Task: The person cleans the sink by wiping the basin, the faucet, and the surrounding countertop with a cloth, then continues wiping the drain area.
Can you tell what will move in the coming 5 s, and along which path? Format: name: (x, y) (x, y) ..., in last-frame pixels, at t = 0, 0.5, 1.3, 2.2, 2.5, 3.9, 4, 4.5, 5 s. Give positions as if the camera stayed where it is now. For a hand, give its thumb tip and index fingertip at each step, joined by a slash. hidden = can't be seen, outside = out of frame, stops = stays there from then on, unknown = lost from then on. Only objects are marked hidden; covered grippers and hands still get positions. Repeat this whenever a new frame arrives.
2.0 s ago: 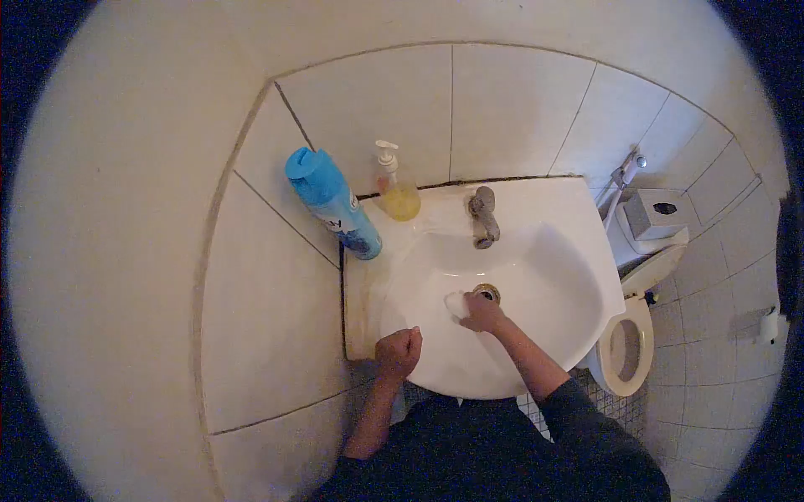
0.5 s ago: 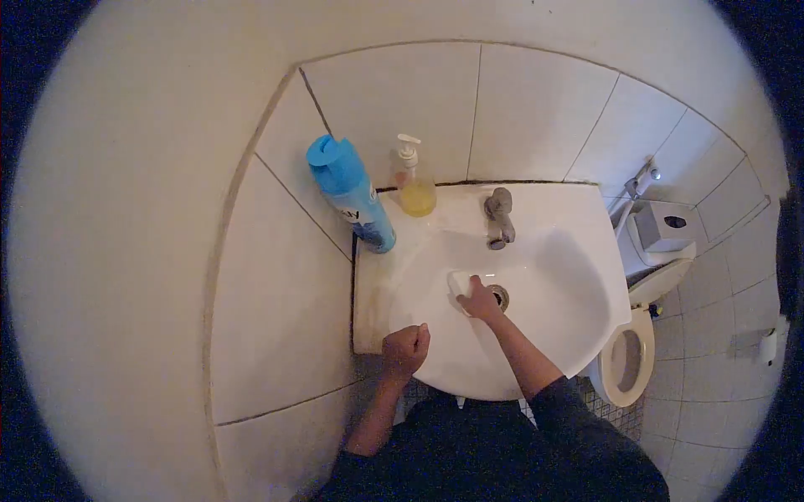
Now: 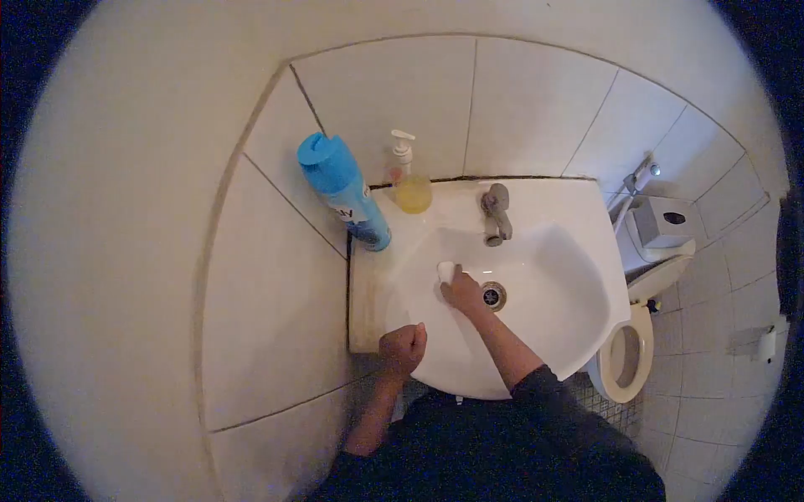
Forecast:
white scrub brush: (447, 276) (445, 275) (446, 296) (465, 273) (461, 276) (469, 277) (446, 272) (455, 275) (448, 267)
right hand: (443, 279)/(456, 267) (434, 275)/(445, 271) (439, 288)/(444, 284) (459, 273)/(473, 271) (455, 275)/(470, 267) (459, 278)/(476, 274) (439, 272)/(460, 268) (453, 275)/(468, 266) (441, 269)/(456, 257)

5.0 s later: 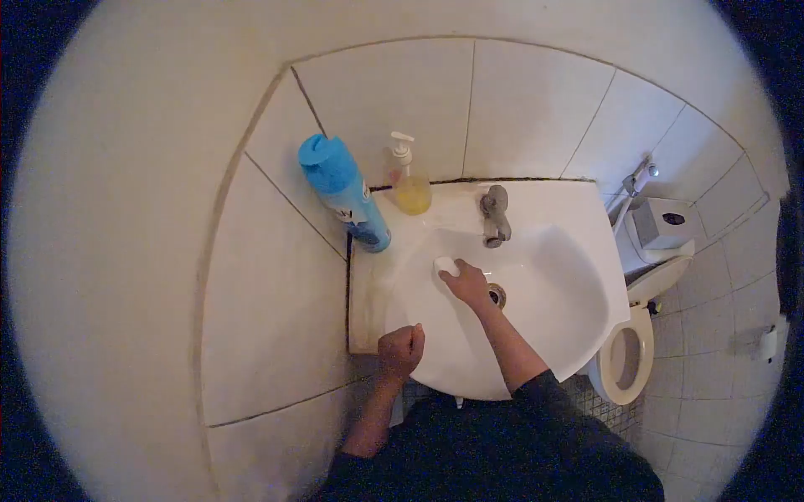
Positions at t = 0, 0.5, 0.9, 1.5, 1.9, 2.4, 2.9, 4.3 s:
white scrub brush: (447, 269) (465, 273) (449, 274) (439, 316) (469, 323) (455, 327) (448, 338) (458, 346)
left hand: (420, 322)/(412, 339) (419, 323)/(412, 340) (422, 324)/(414, 339) (452, 319)/(436, 312) (482, 333)/(459, 311) (471, 332)/(447, 316) (466, 341)/(441, 325) (478, 349)/(451, 333)
right hand: (440, 270)/(455, 259) (456, 275)/(471, 270) (443, 278)/(459, 264) (473, 304)/(476, 286) (501, 206)/(499, 190) (495, 197)/(495, 181) (489, 244)/(480, 250) (477, 244)/(474, 251)

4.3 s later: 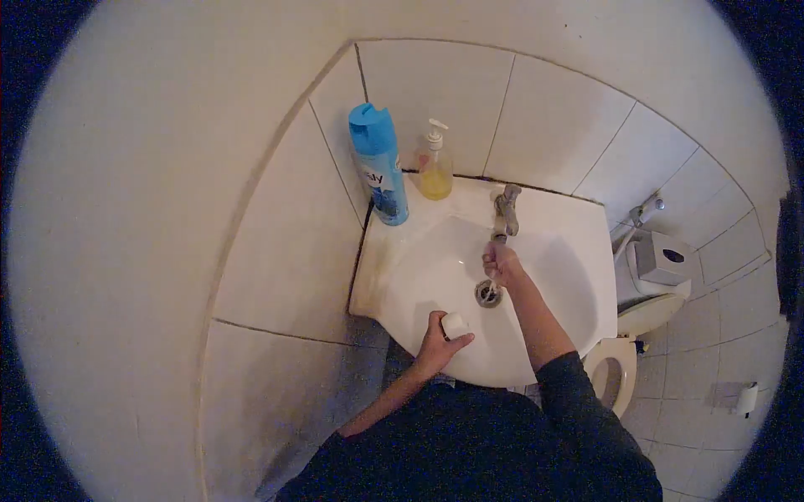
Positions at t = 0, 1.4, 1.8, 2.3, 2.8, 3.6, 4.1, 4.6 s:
white scrub brush: (454, 326) (477, 288) (456, 302) (472, 300) (500, 268) (481, 272) (497, 269) (481, 258)
left hand: (472, 332)/(449, 313) (482, 293)/(473, 275) (465, 307)/(455, 292) (448, 309)/(439, 289) (448, 325)/(444, 315) (445, 322)/(442, 322) stops
right hand: (487, 240)/(482, 246) (505, 207)/(508, 203) (508, 231)/(516, 207) (474, 295)/(477, 296) (491, 263)/(493, 268) (477, 277)/(479, 270) (491, 279)/(492, 265) (483, 264)/(482, 253)

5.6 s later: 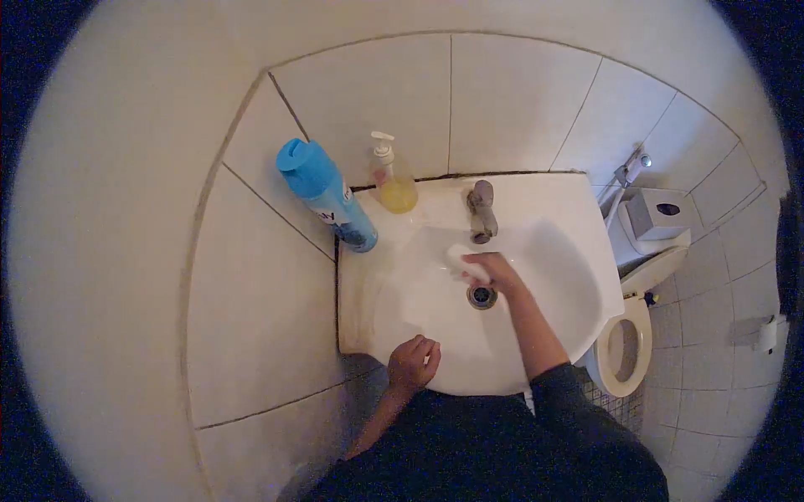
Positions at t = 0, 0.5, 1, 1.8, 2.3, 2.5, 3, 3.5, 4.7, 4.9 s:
white scrub brush: (466, 262) (484, 267) (505, 269) (440, 275) (437, 288) (459, 285) (448, 293) (433, 289) (429, 285) (438, 273)
right hand: (465, 252)/(465, 257) (480, 266)/(481, 264) (499, 285)/(494, 265) (436, 281)/(457, 267) (439, 300)/(450, 276) (455, 297)/(467, 276) (450, 306)/(457, 285) (440, 295)/(447, 273) (433, 299)/(438, 273) (436, 286)/(443, 264)

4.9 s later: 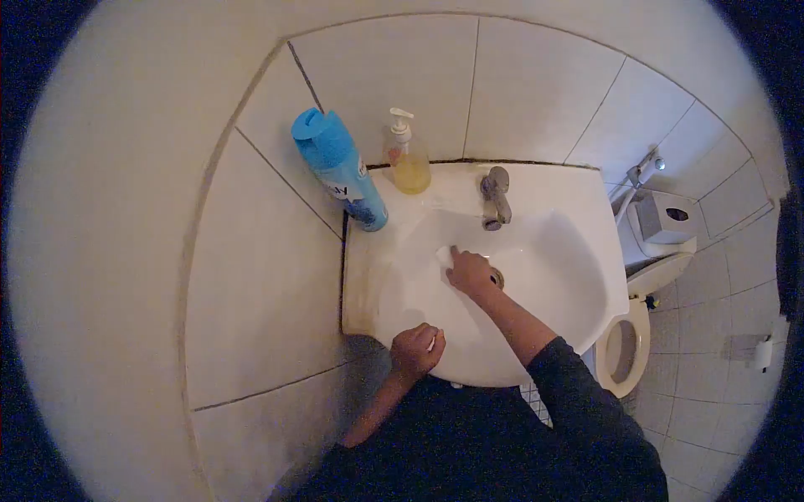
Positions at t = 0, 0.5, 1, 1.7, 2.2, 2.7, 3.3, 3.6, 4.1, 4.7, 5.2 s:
white scrub brush: (446, 259) (444, 269) (444, 291) (433, 297) (448, 255) (448, 257) (444, 256) (447, 255) (462, 266) (445, 258) (449, 256)
left hand: (439, 331)/(434, 335) (441, 329)/(435, 334) (437, 332)/(430, 338) (436, 340)/(429, 342) (436, 339)/(429, 343) (438, 339)/(430, 343) (438, 337)/(431, 342) (439, 336)/(431, 341) (427, 303)/(417, 272) (432, 323)/(420, 305) (439, 322)/(424, 313)
right hand: (444, 271)/(452, 249) (446, 281)/(450, 258) (450, 304)/(452, 279) (440, 309)/(443, 282) (447, 264)/(458, 243) (450, 264)/(458, 244) (446, 266)/(458, 251) (445, 258)/(458, 252) (459, 276)/(478, 263) (441, 263)/(459, 251) (447, 264)/(462, 249)

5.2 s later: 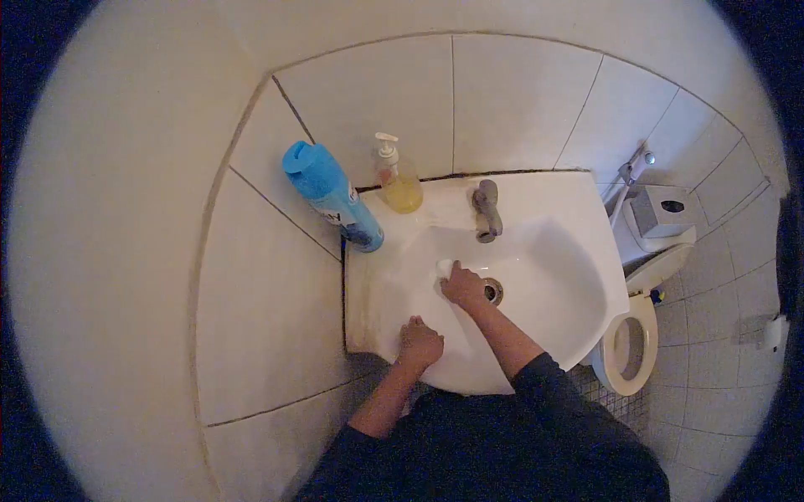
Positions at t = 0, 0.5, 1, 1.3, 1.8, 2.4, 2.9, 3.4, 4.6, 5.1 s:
white scrub brush: (446, 270) (439, 268) (441, 270) (442, 269) (456, 271) (481, 274) (528, 269) (530, 253) (501, 316) (516, 272)
left hand: (439, 335)/(425, 327) (439, 337)/(425, 335) (438, 339)/(424, 331) (435, 334)/(423, 331) (437, 332)/(425, 330) (460, 333)/(457, 326) (466, 334)/(464, 328) (467, 336)/(464, 331) (510, 305)/(508, 306) (525, 254)/(510, 263)
right hand: (444, 278)/(459, 262) (437, 276)/(451, 269) (439, 278)/(455, 264) (436, 275)/(454, 266) (456, 282)/(470, 263) (485, 281)/(493, 269) (520, 282)/(533, 260) (530, 261)/(541, 249) (535, 341)/(542, 322) (534, 350)/(536, 341)

